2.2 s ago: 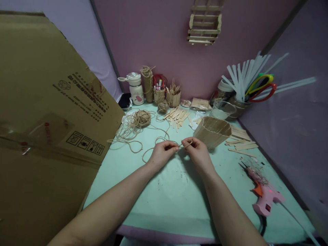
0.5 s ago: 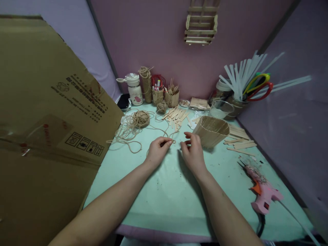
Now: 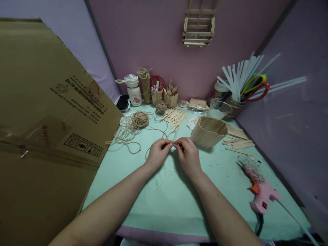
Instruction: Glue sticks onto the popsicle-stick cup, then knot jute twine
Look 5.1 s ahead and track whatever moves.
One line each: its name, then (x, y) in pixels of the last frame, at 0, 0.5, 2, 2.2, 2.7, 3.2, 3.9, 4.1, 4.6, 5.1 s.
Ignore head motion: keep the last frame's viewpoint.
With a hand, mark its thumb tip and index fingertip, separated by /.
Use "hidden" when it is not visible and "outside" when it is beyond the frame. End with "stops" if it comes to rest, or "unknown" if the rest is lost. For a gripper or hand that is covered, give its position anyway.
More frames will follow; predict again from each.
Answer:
left hand: (172, 144)/(174, 144) (174, 146)/(177, 147) (173, 145)/(173, 146) (175, 144)/(174, 145) (173, 142)/(172, 143) (173, 144)/(174, 144) (174, 142)/(173, 145) (175, 142)/(174, 146) (176, 145)/(174, 146) (177, 148)/(175, 151)
right hand: (176, 143)/(174, 146) (176, 141)/(177, 144) (174, 144)/(177, 141) (175, 142)/(178, 141) (174, 142)/(173, 144) (175, 142)/(174, 144) (175, 145)/(175, 149) (174, 146)/(174, 149) (177, 143)/(176, 146) (182, 139)/(183, 142)

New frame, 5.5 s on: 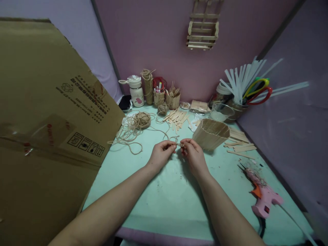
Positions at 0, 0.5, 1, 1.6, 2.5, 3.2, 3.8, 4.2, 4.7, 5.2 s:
short piece of jute twine: (178, 144) (181, 148) (182, 149) (183, 150) (176, 144) stops
left hand: (177, 146)/(178, 145) (178, 149)/(180, 148) (179, 151)/(181, 150) (183, 152)/(183, 152) (177, 146)/(176, 146) (177, 146)/(177, 146) (176, 146)/(176, 146) (174, 146)/(174, 147) (174, 147)/(174, 147) (177, 146)/(176, 147)
right hand: (182, 141)/(181, 143) (181, 143)/(177, 142) (180, 141)/(182, 144) (182, 141)/(183, 145) (179, 144)/(177, 147) (178, 143)/(177, 146) (177, 144)/(177, 146) (177, 145)/(175, 147) (175, 146)/(176, 152) (176, 145)/(177, 148)

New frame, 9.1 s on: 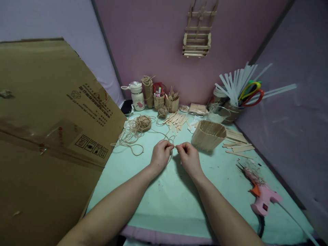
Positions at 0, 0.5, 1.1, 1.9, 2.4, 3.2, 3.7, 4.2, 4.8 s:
short piece of jute twine: (174, 146) (175, 145) (177, 145) (178, 147) (182, 149) (174, 144) (176, 144) (178, 149) (176, 146)
left hand: (171, 146)/(173, 149) (173, 146)/(175, 147) (174, 147)/(176, 146) (177, 148)/(178, 148) (181, 154)/(183, 155) (176, 145)/(176, 144) (175, 147)/(177, 146) (177, 147)/(177, 149) (175, 147)/(175, 148)
right hand: (178, 144)/(180, 150) (176, 146)/(178, 154) (179, 142)/(179, 150) (181, 139)/(177, 146) (184, 139)/(186, 145) (177, 146)/(176, 146) stops

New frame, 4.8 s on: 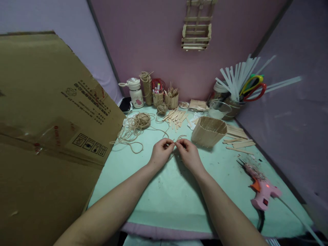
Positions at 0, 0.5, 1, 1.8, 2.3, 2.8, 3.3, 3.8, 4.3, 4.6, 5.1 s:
right hand: (176, 142)/(176, 145) (176, 143)/(175, 146) (177, 141)/(178, 145) (177, 143)/(175, 144) (177, 144)/(176, 146) (176, 144)/(176, 146) (178, 142)/(176, 145) (183, 140)/(182, 142) (175, 142)/(176, 143) (178, 142)/(180, 148) (184, 138)/(180, 141)

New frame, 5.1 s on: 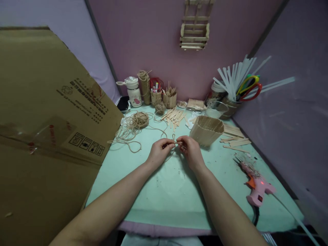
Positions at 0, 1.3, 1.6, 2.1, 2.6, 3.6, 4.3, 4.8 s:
right hand: (182, 137)/(178, 140) (180, 141)/(178, 139) (177, 144)/(172, 144) (176, 141)/(176, 142) (175, 144)/(173, 145) (175, 141)/(175, 143) (177, 140)/(178, 141) (177, 140)/(179, 139)

